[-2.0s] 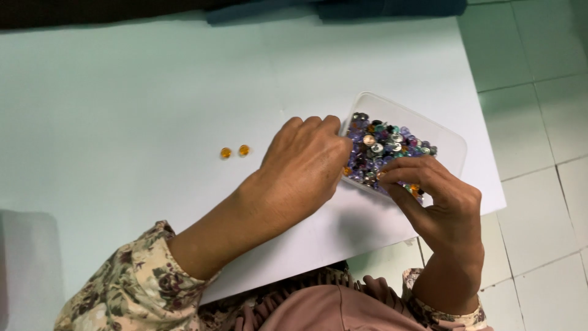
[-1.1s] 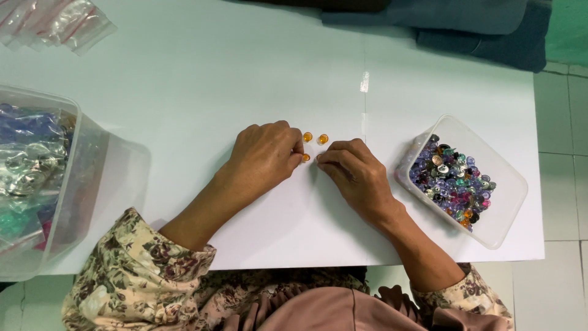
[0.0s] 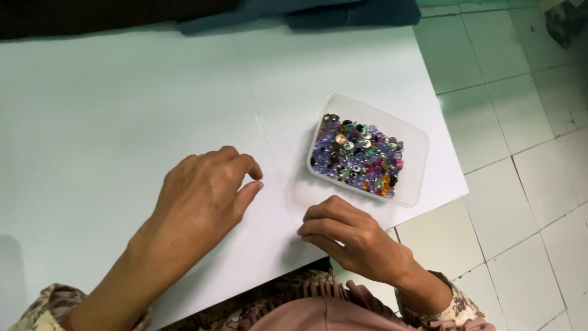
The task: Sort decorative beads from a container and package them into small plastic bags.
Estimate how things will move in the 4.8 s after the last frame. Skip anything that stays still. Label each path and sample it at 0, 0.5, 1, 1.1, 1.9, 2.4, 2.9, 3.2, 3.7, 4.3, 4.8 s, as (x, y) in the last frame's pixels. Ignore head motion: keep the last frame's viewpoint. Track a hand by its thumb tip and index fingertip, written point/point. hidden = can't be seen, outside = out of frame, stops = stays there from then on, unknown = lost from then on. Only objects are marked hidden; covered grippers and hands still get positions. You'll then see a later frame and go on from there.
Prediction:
amber bead: hidden hidden hidden hidden (315, 148) (201, 128) (206, 131) (202, 135) stops
amber bead: hidden hidden hidden hidden (360, 155) (218, 134) (214, 131) (211, 133) (211, 133) (218, 135) (217, 135)
left hand: (256, 186)/(252, 178) (356, 177)/(363, 185) (354, 175)/(357, 185) (355, 175)/(356, 185) (312, 154)/(307, 143) (192, 133)/(191, 125) (197, 135)/(197, 128) (191, 145)/(192, 139) (194, 147)/(192, 137) (199, 142)/(196, 129) (195, 135)/(190, 131)
right hand: (305, 237)/(301, 234) (396, 181)/(398, 171) (389, 174)/(390, 169) (390, 174)/(389, 169) (360, 160)/(363, 148) (228, 133)/(219, 125) (224, 133)/(218, 127) (227, 136)/(221, 127) (223, 137)/(219, 134) (223, 140)/(217, 130) (226, 131)/(215, 123)

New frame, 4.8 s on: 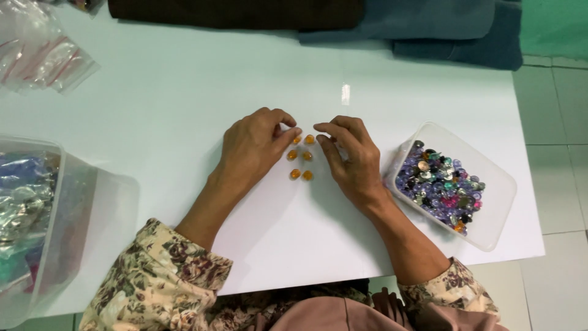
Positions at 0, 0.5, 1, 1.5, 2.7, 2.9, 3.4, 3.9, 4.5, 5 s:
amber bead: hidden hidden hidden hidden hidden hidden hidden hidden (419, 155) (296, 116)
amber bead: hidden hidden hidden hidden (505, 217) (505, 217) (500, 217) (502, 219) (449, 195) (312, 120)
left hand: (294, 132)/(289, 128) (405, 158)/(409, 142) (451, 201)/(447, 201) (443, 176)/(454, 176) (449, 207)/(444, 216) (454, 217)/(449, 215) (450, 224)/(448, 215) (456, 220)/(450, 213) (415, 159)/(415, 154) (295, 117)/(288, 112)
right hand: (323, 135)/(317, 126) (436, 154)/(440, 142) (461, 225)/(464, 220) (476, 207)/(482, 200) (507, 221)/(513, 217) (506, 221)/(512, 217) (500, 220)/(508, 216) (503, 224)/(512, 218) (448, 204)/(461, 194) (319, 126)/(317, 118)

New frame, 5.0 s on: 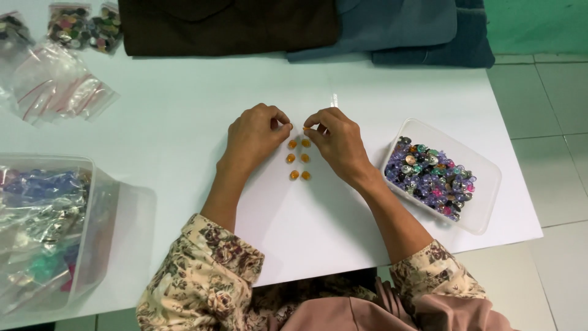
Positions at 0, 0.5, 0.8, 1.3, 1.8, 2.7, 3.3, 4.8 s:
left hand: (289, 127)/(283, 123) (286, 123)/(287, 121) (298, 117)/(302, 112) (388, 145)/(391, 140) (390, 153)/(391, 146) (392, 148)/(387, 140) (396, 143)/(397, 137) (202, 128)/(195, 117)
right hand: (312, 133)/(309, 125) (313, 134)/(306, 128) (323, 140)/(317, 133) (413, 151)/(409, 144) (424, 174)/(418, 163) (404, 147)/(406, 154) (409, 146)/(409, 145) (242, 137)/(239, 130)

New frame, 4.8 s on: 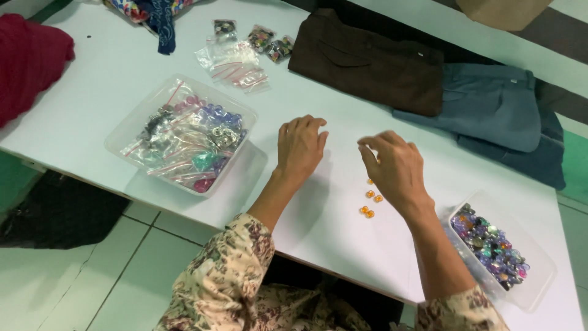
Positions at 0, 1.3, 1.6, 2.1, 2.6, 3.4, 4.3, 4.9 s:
small clear zip bag with red seal: hidden hidden hidden (275, 55) (373, 152) (380, 171) (373, 168) (371, 170)
left hand: (325, 134)/(323, 125) (302, 122)/(304, 116) (305, 124)/(306, 118) (305, 119)/(310, 114) (359, 142)/(358, 112) (379, 171)/(378, 165) (382, 192)/(389, 149) (377, 188)/(383, 158)
right hand: (363, 147)/(361, 143) (241, 75)/(242, 72) (244, 68)/(247, 70) (281, 51)/(280, 54) (385, 156)/(375, 158) (391, 179)/(392, 171) (385, 181)/(385, 183) (385, 180)/(394, 153)

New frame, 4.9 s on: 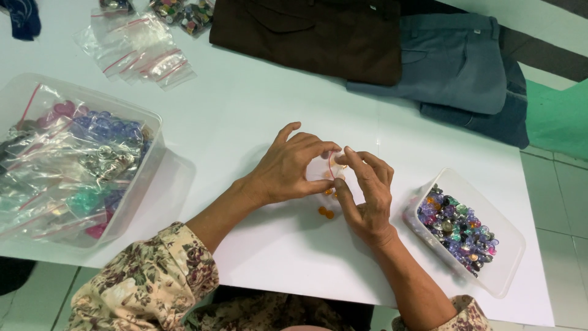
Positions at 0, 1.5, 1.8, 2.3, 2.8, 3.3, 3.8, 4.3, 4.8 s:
left hand: (334, 187)/(337, 149) (331, 182)/(332, 143) (329, 181)/(329, 144) stops
right hand: (341, 179)/(347, 147) (347, 159)/(345, 153) (350, 157)/(348, 152) (353, 151)/(347, 143) (338, 153)/(334, 150) (345, 152)/(339, 148) (342, 157)/(338, 151) (336, 164)/(336, 159) (336, 163)/(333, 154)

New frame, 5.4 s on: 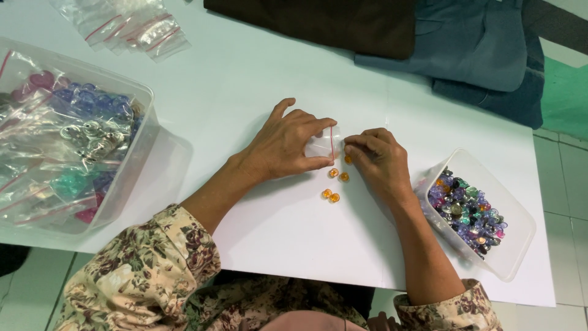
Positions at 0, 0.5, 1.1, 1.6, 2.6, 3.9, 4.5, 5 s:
amber bead: (345, 177) (345, 177) (345, 177) (345, 177) (345, 177) hidden (343, 157) (346, 157)
right hand: (348, 147)/(348, 141) (346, 145)/(344, 136) (352, 148)/(350, 137) (347, 165)/(345, 154) (338, 160)/(340, 151) (344, 172)/(342, 162) (347, 158)/(347, 146) (365, 145)/(363, 137)

